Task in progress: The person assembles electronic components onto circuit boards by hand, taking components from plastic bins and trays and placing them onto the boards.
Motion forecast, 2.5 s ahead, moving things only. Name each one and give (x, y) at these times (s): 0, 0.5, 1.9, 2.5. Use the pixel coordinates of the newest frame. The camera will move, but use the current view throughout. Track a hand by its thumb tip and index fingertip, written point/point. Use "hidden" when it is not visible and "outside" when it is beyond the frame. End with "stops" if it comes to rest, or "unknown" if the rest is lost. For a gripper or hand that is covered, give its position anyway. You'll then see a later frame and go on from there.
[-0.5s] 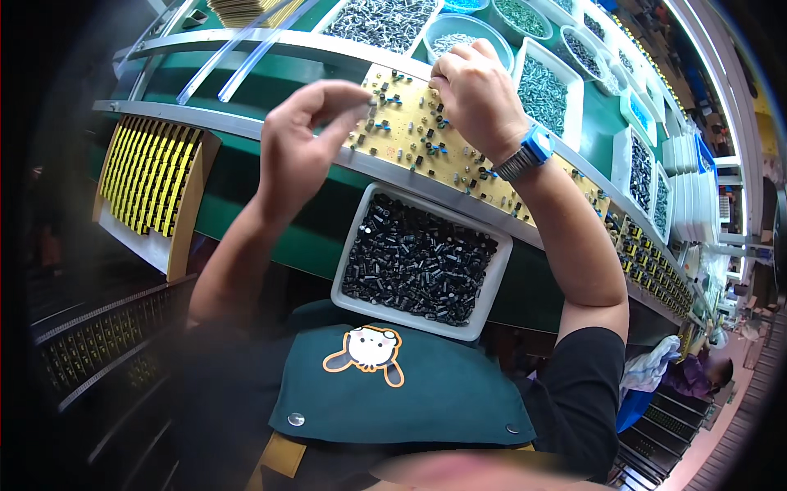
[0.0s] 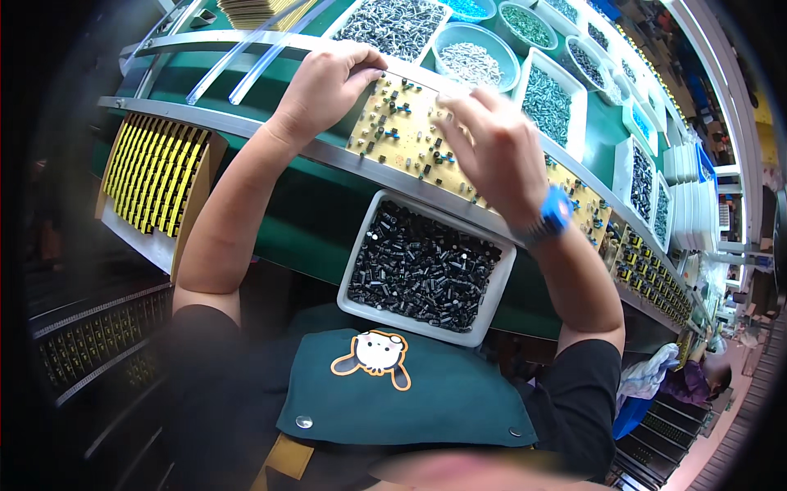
left hand: (373, 72)/(381, 66) (379, 73)/(389, 64) (421, 254)/(432, 244) (385, 217)/(389, 203)
right hand: (441, 127)/(452, 122) (439, 281)/(436, 271) (445, 121)/(432, 117) (447, 215)/(439, 193)

